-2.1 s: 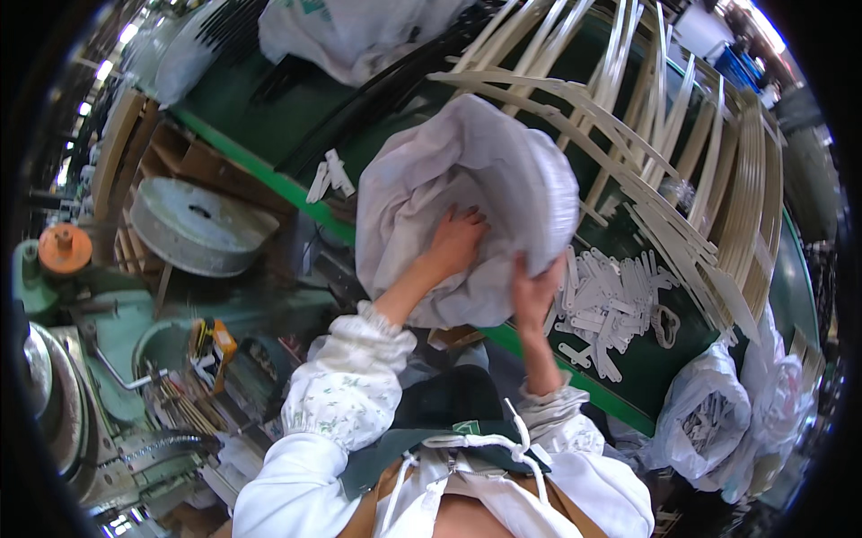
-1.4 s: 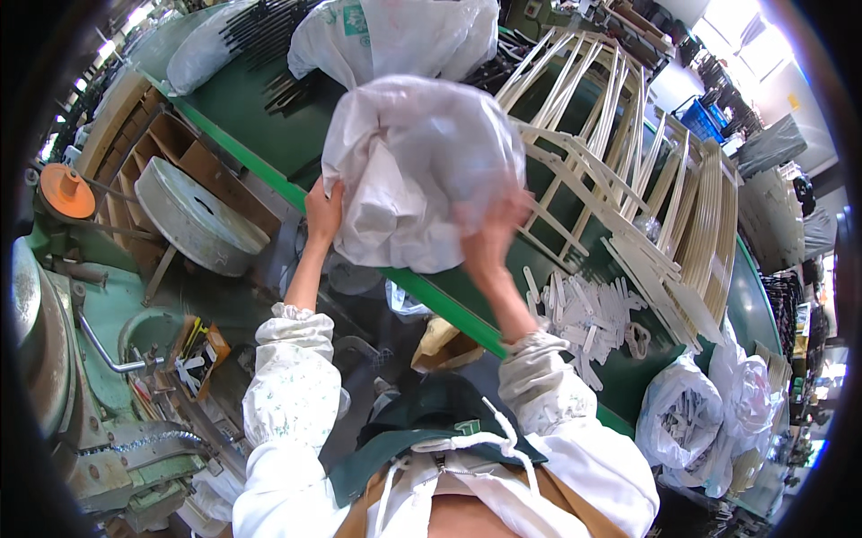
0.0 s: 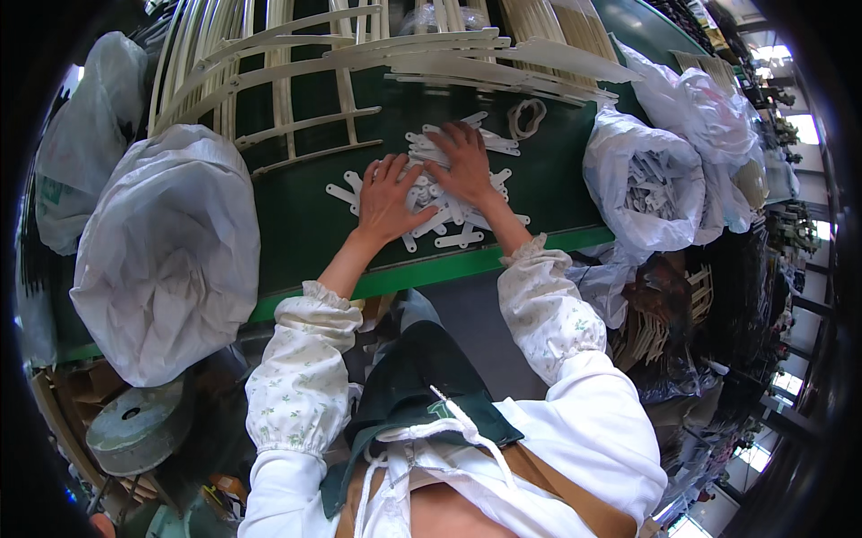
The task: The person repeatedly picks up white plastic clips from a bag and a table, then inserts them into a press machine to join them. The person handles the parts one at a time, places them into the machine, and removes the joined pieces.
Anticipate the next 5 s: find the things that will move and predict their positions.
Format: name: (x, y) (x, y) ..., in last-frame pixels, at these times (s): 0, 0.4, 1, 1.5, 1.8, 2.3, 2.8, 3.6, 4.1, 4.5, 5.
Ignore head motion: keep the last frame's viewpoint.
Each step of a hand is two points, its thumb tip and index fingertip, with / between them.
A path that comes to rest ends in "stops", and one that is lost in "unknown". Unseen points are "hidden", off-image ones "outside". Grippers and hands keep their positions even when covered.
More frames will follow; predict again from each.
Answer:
pile of white flat strips: (438, 191) (423, 204) (420, 201) (403, 203) stops
handful of white flat strips: hidden hidden hidden (306, 217) (284, 224) (274, 411) (283, 453) hidden hidden hidden hidden
left hand: (433, 207)/(421, 167) (411, 225)/(392, 179) (390, 242)/(346, 216) (327, 273)/(295, 258) (293, 304)/(276, 295) (268, 426)/(269, 420) (314, 525)/(316, 514) (301, 529)/(307, 522) (350, 514)/(349, 512) (340, 505)/(338, 520) (303, 505)/(308, 515)
right hand: (429, 166)/(431, 136) (410, 181)/(411, 147) (410, 161)/(416, 144) (302, 192)/(297, 210) (280, 234)/(287, 232) (267, 414)/(272, 413) (269, 471)/(272, 464) (267, 493)/(264, 486) (267, 484)/(266, 478) (260, 465)/(259, 458) (258, 461)/(258, 454)

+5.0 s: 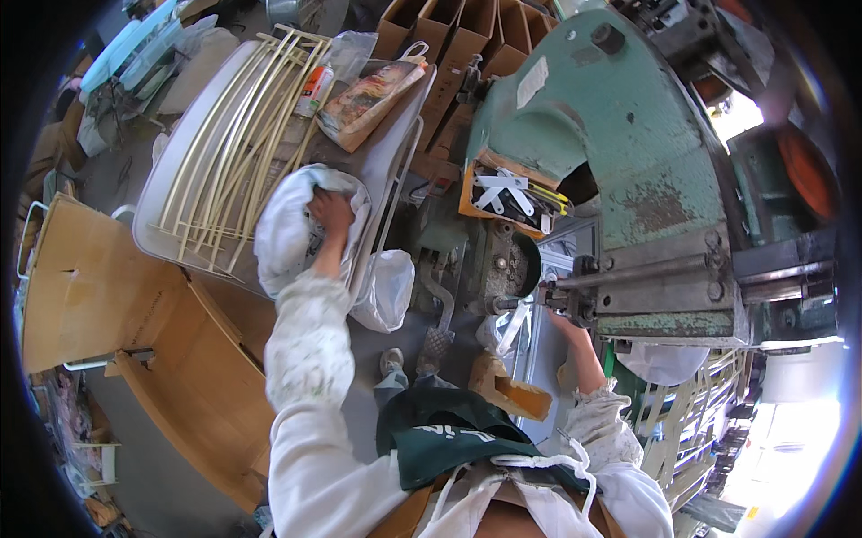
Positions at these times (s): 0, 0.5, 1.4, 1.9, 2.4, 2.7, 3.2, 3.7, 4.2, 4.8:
handful of white flat strips: hidden (549, 282) hidden hidden hidden hidden (545, 301) (542, 347) (535, 325) (539, 322)
handful of white clips: hidden hidden hidden hidden hidden (246, 219) (434, 332) (484, 359) (489, 306) (479, 299)
white clip: hidden hidden hidden hidden hidden hidden (461, 333) (510, 364) (519, 304) (514, 300)
left hand: (344, 196)/(324, 188) (309, 208)/(294, 205) (292, 248)/(283, 246) (291, 249)/(289, 244) (288, 232)/(280, 230) (260, 208)/(270, 210) (449, 308)/(456, 310) (500, 358)/(494, 367) (511, 314)/(505, 320) (507, 308)/(503, 317)
right hand: (550, 288)/(547, 287) (551, 283)/(547, 282) (543, 316)/(552, 301) (545, 312)/(550, 303) (549, 294)/(554, 288) (533, 299)/(537, 305) (529, 297)/(528, 303) (528, 365)/(522, 356) (514, 329)/(507, 337) (519, 325)/(514, 336)

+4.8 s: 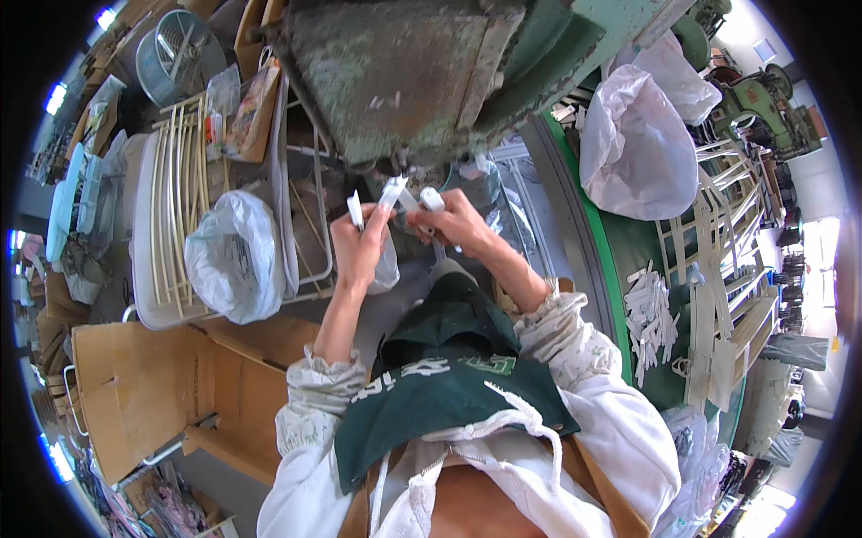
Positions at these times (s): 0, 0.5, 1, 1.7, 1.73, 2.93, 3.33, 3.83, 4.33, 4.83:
handful of white flat strips: (432, 200) (443, 205) (451, 191) (627, 207) (637, 209) hidden hidden hidden hidden hidden
handful of white clips: (356, 211) (344, 220) (341, 203) (386, 272) (391, 272) (376, 196) (372, 212) (362, 248) (366, 251) (370, 252)
left hand: (385, 204)/(393, 215) (378, 216)/(381, 226) (370, 210)/(376, 220) (402, 270)/(411, 272) (403, 274)/(413, 269) (399, 190)/(401, 191) (395, 209)/(405, 204) (369, 238)/(383, 229) (364, 241)/(377, 247) (364, 243)/(378, 235)
right hand: (410, 213)/(417, 227) (421, 215)/(419, 230) (422, 210)/(421, 224) (614, 202)/(620, 204) (620, 203)/(625, 205) (415, 189)/(413, 196) (437, 171)/(432, 160) (416, 174)/(407, 164) (422, 169)/(416, 161) (416, 167)/(411, 157)

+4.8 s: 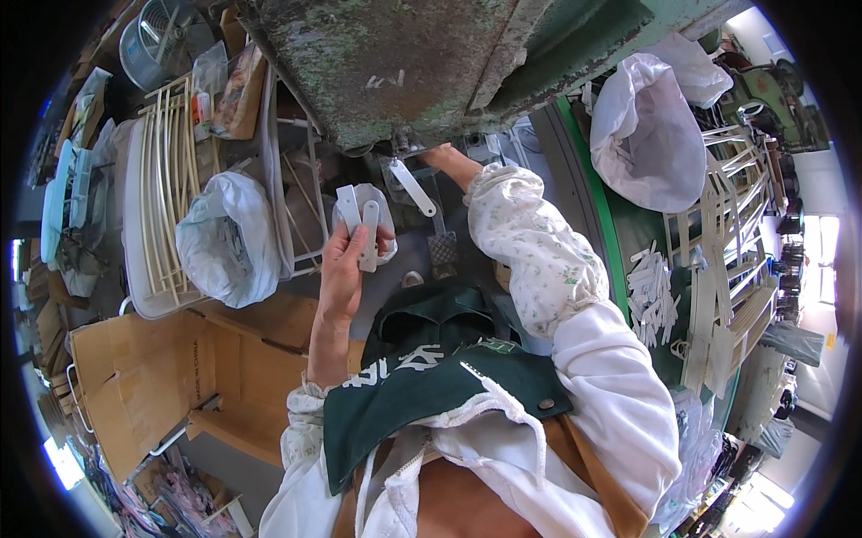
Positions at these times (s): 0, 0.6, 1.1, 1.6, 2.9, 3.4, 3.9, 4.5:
handful of white clips: (368, 233) (368, 219) (382, 211) (388, 214) (371, 209) (381, 182) (367, 180) (347, 202)
white clip: (349, 210) (349, 193) (372, 176) (388, 175) hidden hidden hidden hidden
left hand: (361, 224)/(376, 215) (362, 209)/(373, 206) (365, 189)/(386, 200) (377, 191)/(387, 212) (395, 201)/(396, 205) (402, 179)/(406, 180) (390, 168)/(393, 183) (357, 208)/(361, 198)
right hand: (414, 139)/(409, 128) (414, 162)/(416, 156) (401, 159)/(409, 153) (421, 196)/(426, 205) (445, 185)/(438, 163) (419, 186)/(422, 181) (433, 168)/(429, 160) (414, 145)/(409, 126)

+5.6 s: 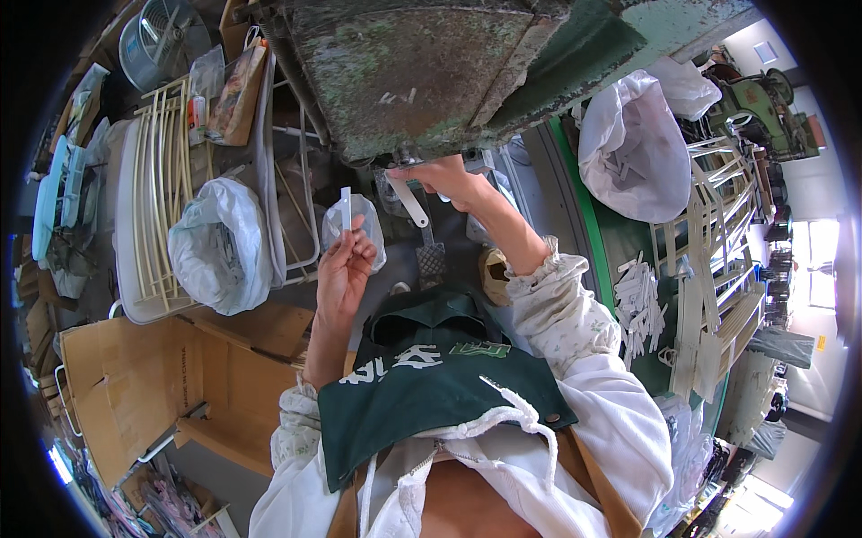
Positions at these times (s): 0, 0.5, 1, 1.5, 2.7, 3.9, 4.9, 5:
white flat strip with holes: hidden hidden hidden hidden (406, 188) (391, 198) stops
handful of white clips: (346, 213) (355, 184) (379, 185) (377, 192) hidden hidden hidden hidden
handful of white clips: hidden hidden hidden hidden hidden hidden (312, 213) (341, 216)
left hand: (344, 229)/(361, 218) (354, 205)/(369, 199) (376, 195)/(390, 202) (368, 203)/(379, 216) (406, 192)/(413, 212) (243, 255)/(235, 254) (306, 208)/(316, 210) (334, 206)/(345, 211)
right hand: (390, 173)/(403, 167) (392, 174)/(404, 138) (408, 196)/(416, 210) (416, 207)/(424, 217) (422, 199)/(414, 181) (459, 161)/(456, 153) (434, 149)/(432, 142) (429, 151)/(425, 145)

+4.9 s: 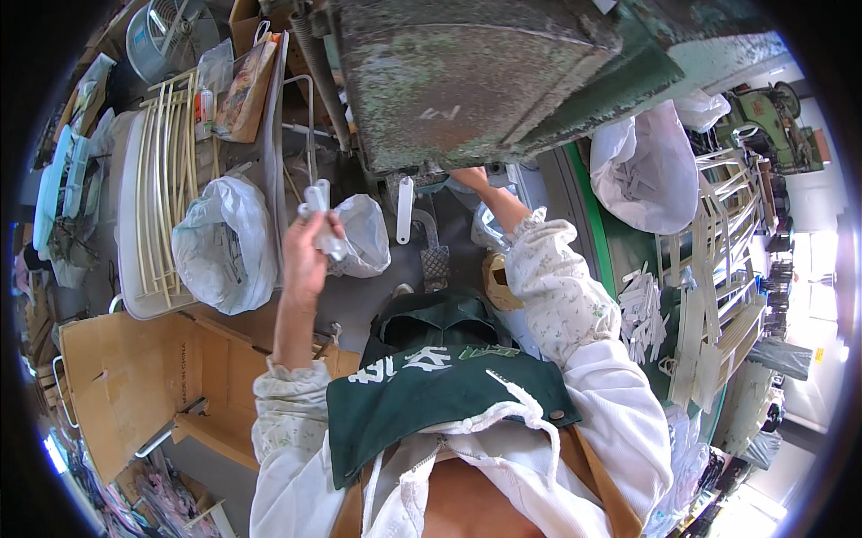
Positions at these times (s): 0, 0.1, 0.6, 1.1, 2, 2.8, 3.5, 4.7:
handful of white flat strips: hidden hidden hidden (476, 209) (428, 207) (455, 202) (487, 190) hidden
handful of white clips: (321, 218) (350, 222) (384, 241) (341, 263) (377, 200) (355, 206) (364, 237) (369, 215)
white clip: hidden hidden hidden (409, 226) (391, 185) (382, 195) hidden hidden
left hand: (315, 213)/(324, 215) (344, 212)/(354, 217) (386, 228)/(388, 232) (328, 237)/(348, 228) (395, 189)/(398, 204) (377, 203)/(380, 216) (383, 225)/(382, 222) (381, 205)/(383, 211)
right hand: (442, 154)/(440, 147) (437, 157)/(433, 151) (401, 183)/(420, 183) (440, 222)/(436, 226) (407, 212)/(409, 223) (426, 213)/(431, 223) (483, 189)/(477, 182) (447, 174)/(448, 170)

